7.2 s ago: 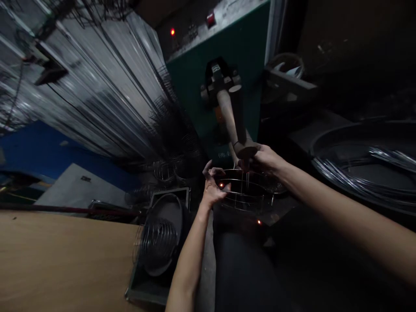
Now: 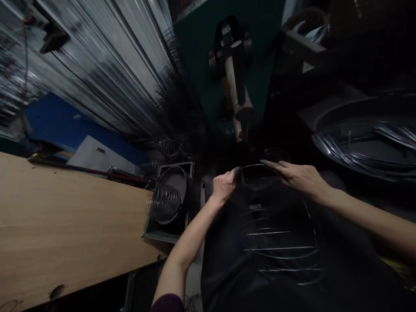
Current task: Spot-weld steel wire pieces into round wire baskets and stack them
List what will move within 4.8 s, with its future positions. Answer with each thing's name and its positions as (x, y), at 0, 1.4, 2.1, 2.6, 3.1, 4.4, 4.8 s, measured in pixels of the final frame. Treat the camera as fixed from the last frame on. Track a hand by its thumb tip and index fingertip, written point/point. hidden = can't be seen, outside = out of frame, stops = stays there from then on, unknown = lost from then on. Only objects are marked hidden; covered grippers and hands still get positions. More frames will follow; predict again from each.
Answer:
round wire basket: (278, 232) (277, 212) (276, 208) (270, 207) (263, 190) (247, 173) (248, 159)
left hand: (236, 175)/(239, 168) (233, 144)/(233, 144) (235, 143)/(236, 144) (235, 144)/(236, 144) (220, 192)/(232, 196) (219, 164)/(221, 172) (221, 155)/(226, 163)
right hand: (276, 172)/(262, 160) (268, 142)/(254, 136) (265, 140)/(261, 138) (280, 145)/(276, 150) (337, 143)/(323, 148) outside unknown

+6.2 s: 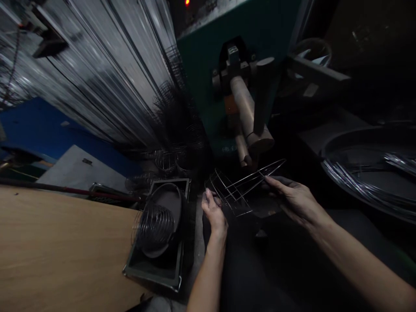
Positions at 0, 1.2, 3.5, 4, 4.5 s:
left hand: (207, 189)/(214, 197) (200, 180)/(208, 189) (212, 195)/(221, 198) unknown
right hand: (261, 177)/(265, 178) (271, 179)/(272, 180) (344, 200)/(343, 200) (260, 175)/(265, 178) (258, 176)/(261, 177)

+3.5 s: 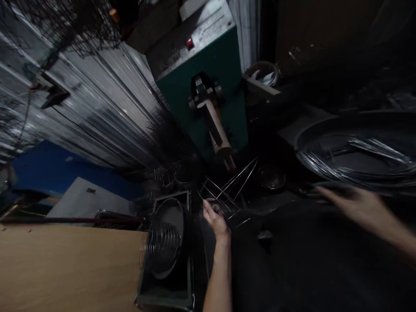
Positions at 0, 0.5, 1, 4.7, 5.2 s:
round wire basket: (226, 198) (221, 197) (220, 197) (170, 225) hidden
right hand: (308, 185)/(307, 185) (237, 176)/(242, 178) (238, 177)/(240, 177) unknown

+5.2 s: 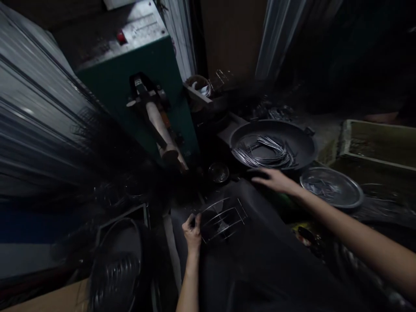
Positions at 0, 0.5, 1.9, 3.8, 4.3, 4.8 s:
round wire basket: (222, 220) (220, 217) (224, 218) (191, 188) stops
curved steel handle wire: hidden hidden (209, 185) (192, 175) (194, 173) (194, 173)
left hand: (199, 216)/(198, 227) (182, 210)/(186, 212) (216, 230)/(195, 210) (184, 191)/(162, 175) (164, 235)/(148, 229) (217, 217)/(216, 206)
right hand: (252, 180)/(248, 174) (262, 154)/(265, 156) (198, 186)/(198, 185) (187, 155)/(186, 157) unknown

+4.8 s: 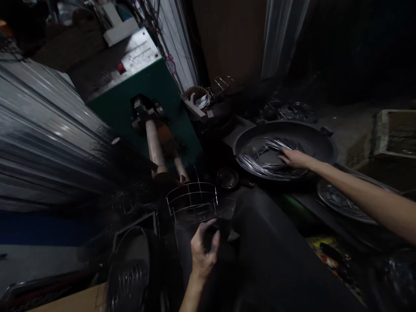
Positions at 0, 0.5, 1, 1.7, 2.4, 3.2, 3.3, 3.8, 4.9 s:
round wire basket: (192, 201) (192, 201) (192, 201) (198, 205) (193, 204) (198, 208) (208, 219) (257, 265) (241, 255)
curved steel handle wire: hidden (272, 143) (215, 162) (191, 186) (188, 192) (193, 178) (198, 183) (215, 189) (220, 200)
left hand: (217, 232)/(215, 220) (272, 156)/(276, 161) (220, 190)/(210, 175) (182, 208)/(161, 196) (178, 204)/(155, 193) (189, 214)/(171, 199) (206, 234)/(197, 217) (199, 245)/(193, 218) (219, 203)/(225, 211)
right hand: (278, 155)/(283, 152) (282, 130)/(283, 146) (228, 192)/(227, 191) (180, 170)/(183, 172) (172, 174)/(181, 175) (181, 161)/(186, 164) (190, 168)/(198, 169) (230, 187)/(227, 188) (212, 192)/(199, 178)

